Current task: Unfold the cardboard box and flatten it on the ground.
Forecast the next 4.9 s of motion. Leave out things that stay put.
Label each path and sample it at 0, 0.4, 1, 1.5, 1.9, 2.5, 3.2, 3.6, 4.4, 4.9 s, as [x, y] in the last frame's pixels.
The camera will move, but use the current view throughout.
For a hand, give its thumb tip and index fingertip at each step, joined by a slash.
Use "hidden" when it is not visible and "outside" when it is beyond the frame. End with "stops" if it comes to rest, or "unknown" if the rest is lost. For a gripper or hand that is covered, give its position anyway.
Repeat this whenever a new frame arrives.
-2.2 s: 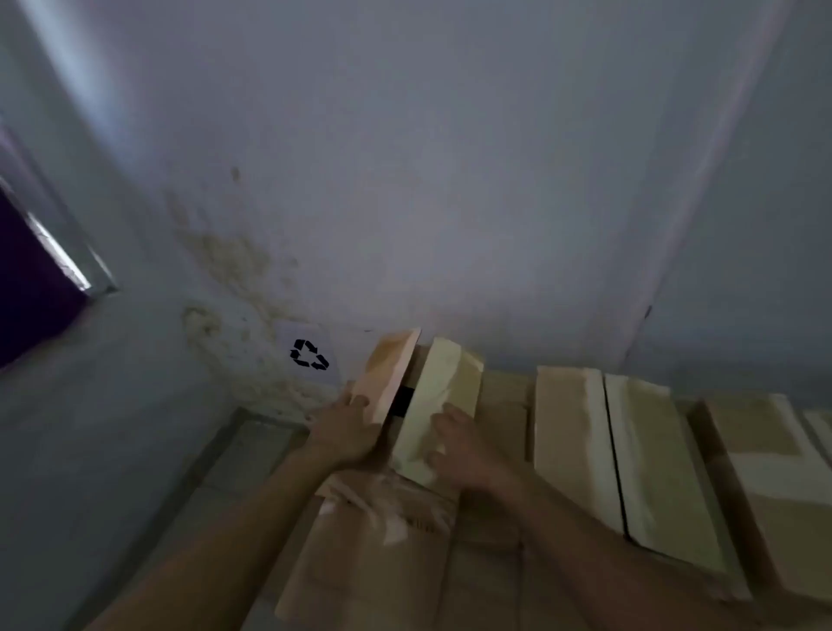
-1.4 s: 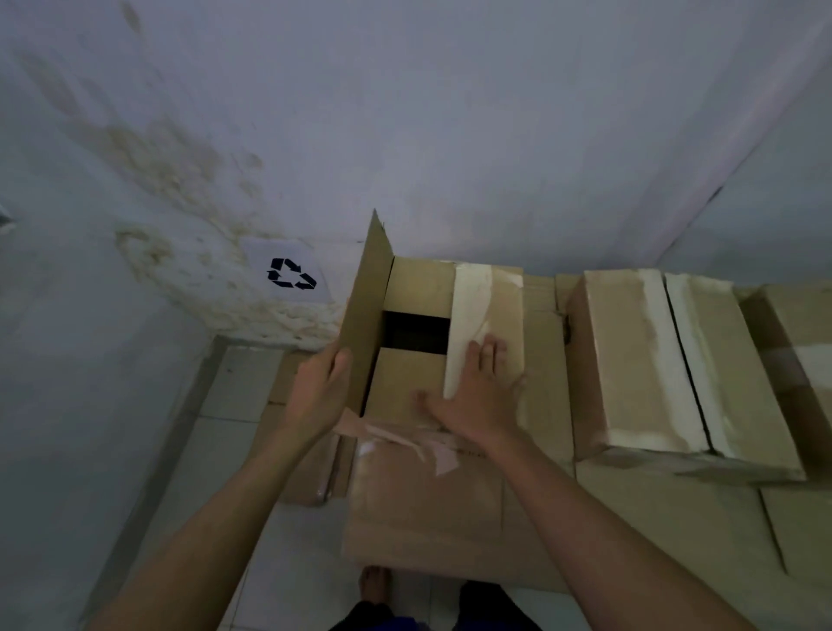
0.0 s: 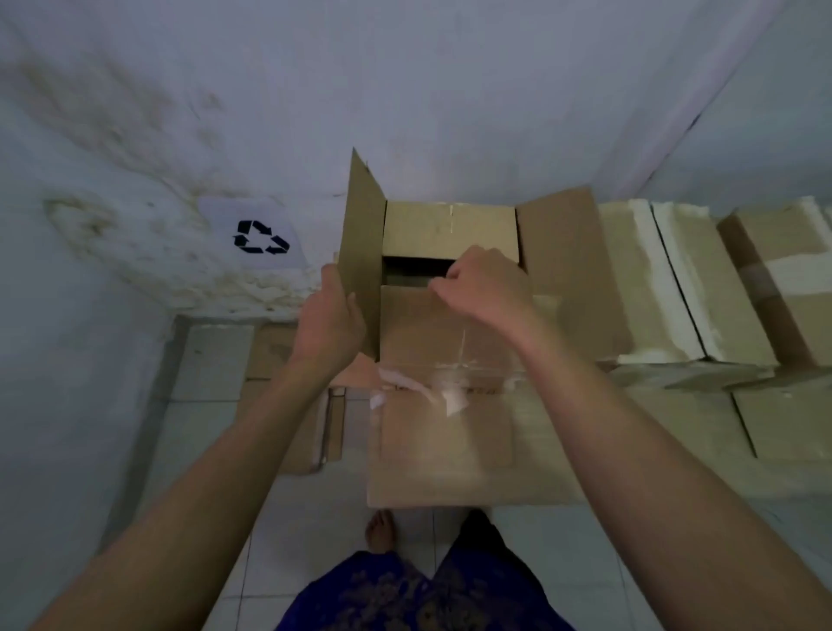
cardboard box with large white label: [449, 293] [443, 305] [443, 298] [437, 282] [437, 283] [451, 281] [454, 285] [440, 254] [476, 285] [463, 355]
left hand: [349, 291]/[341, 275] [345, 289]/[335, 268] [371, 226]/[365, 187] [356, 239]/[349, 172] [395, 223]/[386, 194] [394, 247]/[402, 173] [532, 344]/[505, 311] [481, 253]/[481, 276] [391, 337]/[399, 343] [399, 427]/[401, 409]
right hand: [438, 281]/[455, 301] [423, 397]/[435, 356] [444, 293]/[454, 259] [426, 220]/[431, 164] [472, 232]/[490, 188] [566, 282]/[589, 262] [597, 302]/[544, 317] [505, 313]/[544, 329] [559, 372]/[631, 339] [489, 450]/[470, 368]

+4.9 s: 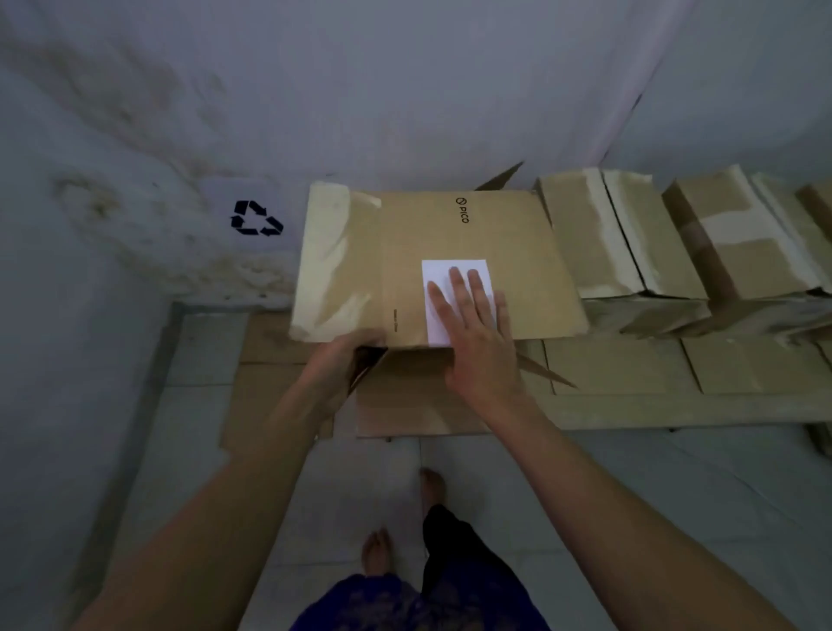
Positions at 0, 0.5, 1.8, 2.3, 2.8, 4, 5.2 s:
cardboard box with large white label: [435, 273] [421, 321] [412, 343] [377, 334] [244, 335] [276, 369] [294, 373]
left hand: [381, 332]/[384, 325] [336, 397]/[324, 394] [345, 276]/[329, 282] [287, 268]/[277, 281] [69, 284]/[67, 291] [210, 336]/[213, 337] [249, 358]/[233, 340]
right hand: [460, 359]/[441, 282] [439, 443]/[421, 393] [478, 305]/[509, 279] [446, 279]/[472, 253] [288, 294]/[312, 259] [301, 343]/[310, 327] [302, 363]/[318, 342]

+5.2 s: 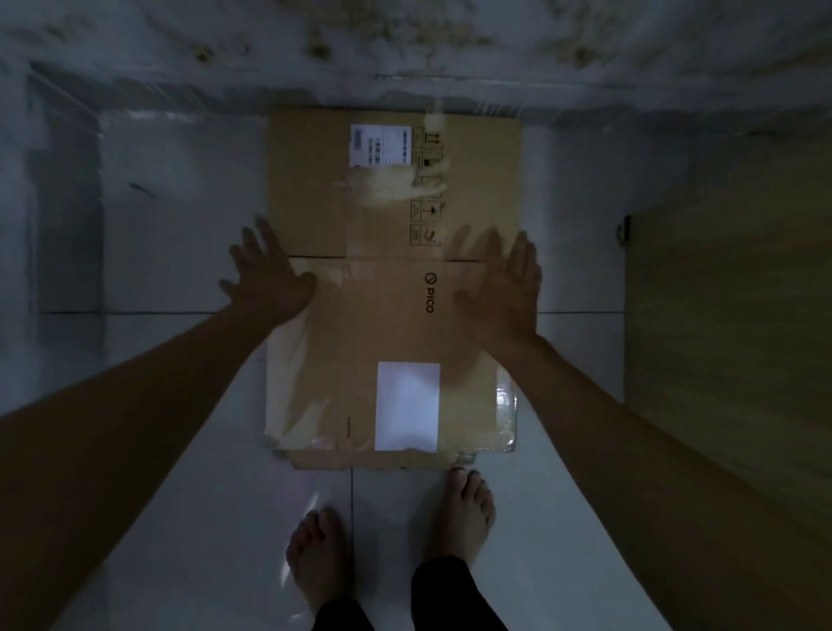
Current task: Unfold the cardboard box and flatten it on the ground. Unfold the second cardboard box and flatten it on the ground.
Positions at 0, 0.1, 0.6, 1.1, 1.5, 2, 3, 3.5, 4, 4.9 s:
cardboard box with large white label: [393, 280] [617, 421] stops
left hand: [312, 272]/[257, 219] [331, 266]/[298, 210] unknown

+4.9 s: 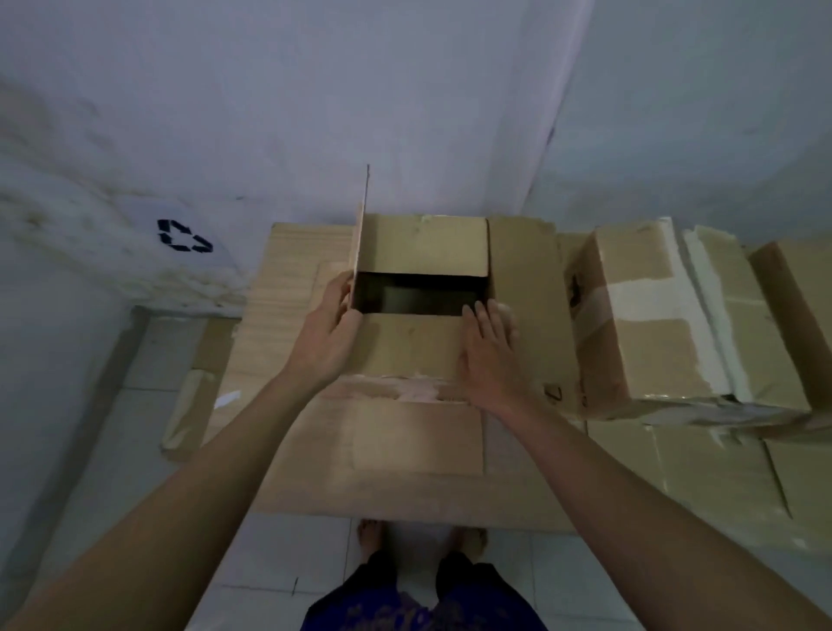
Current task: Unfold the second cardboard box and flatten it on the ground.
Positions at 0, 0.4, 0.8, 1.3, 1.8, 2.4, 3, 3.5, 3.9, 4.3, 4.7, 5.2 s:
cardboard box with torn tape seam and small white sticker: [419, 312] [424, 302] [427, 322] [425, 321] [421, 322] [417, 316] [414, 241] [371, 266] [369, 241] [359, 230] [360, 302] [370, 294]
left hand: [354, 305]/[353, 266] [301, 339]/[302, 309] [344, 346]/[335, 354] [421, 317]/[421, 283] [460, 235]/[448, 207] [514, 325]/[492, 302] [410, 175]/[410, 189] [305, 271]/[327, 290] [285, 252]/[305, 261] [258, 223]/[276, 225] [287, 272]/[289, 277] [224, 248]/[229, 273]
right hand: [465, 349]/[471, 303] [439, 280]/[453, 304] [418, 393]/[439, 402] [492, 327]/[520, 278] [493, 327]/[515, 280] [530, 339]/[544, 343] [497, 203]/[473, 226] [372, 286]/[425, 249] [342, 287]/[406, 252] [322, 263]/[379, 229] [325, 305]/[417, 275] [352, 368]/[362, 301]

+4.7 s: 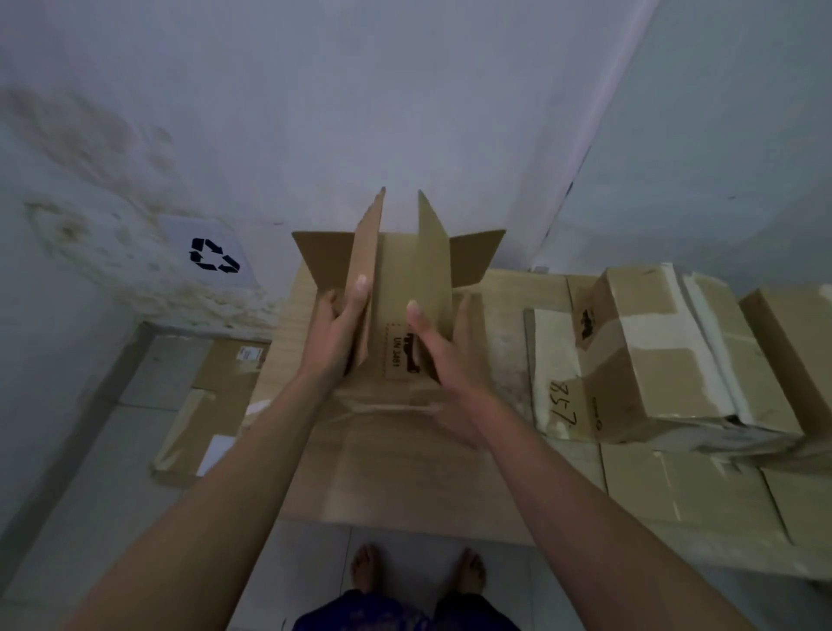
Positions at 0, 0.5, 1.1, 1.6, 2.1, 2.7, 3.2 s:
cardboard box with torn tape seam and small white sticker: [398, 319] [402, 313] [388, 408] [382, 414] [381, 403] [349, 422] [248, 372]
left hand: [365, 279]/[349, 289] [304, 257]/[310, 278] [256, 422]/[269, 443] [253, 477]/[260, 486] [308, 375]/[299, 357] [271, 366]/[256, 344] [134, 314]/[112, 282]
right hand: [403, 306]/[466, 292] [403, 372]/[412, 314] [416, 499]/[389, 455] [381, 543]/[383, 489] [426, 400]/[443, 384] [404, 403]/[458, 372] [323, 344]/[376, 297]

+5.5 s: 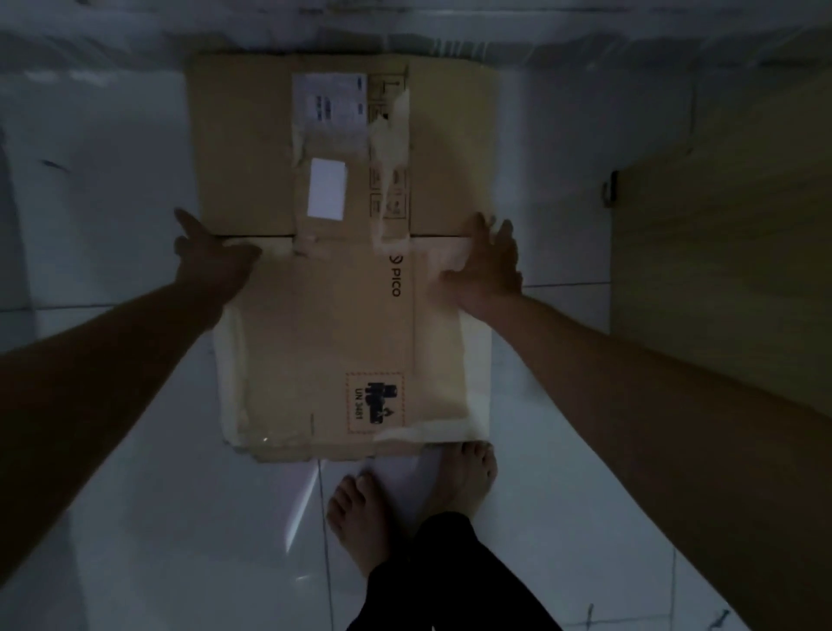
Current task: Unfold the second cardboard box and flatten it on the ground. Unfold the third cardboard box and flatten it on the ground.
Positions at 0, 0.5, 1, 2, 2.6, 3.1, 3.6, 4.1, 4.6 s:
cardboard box with torn tape seam and small white sticker: [351, 254] [361, 335] stops
right hand: [446, 276]/[478, 213] [363, 323]/[442, 98] unknown

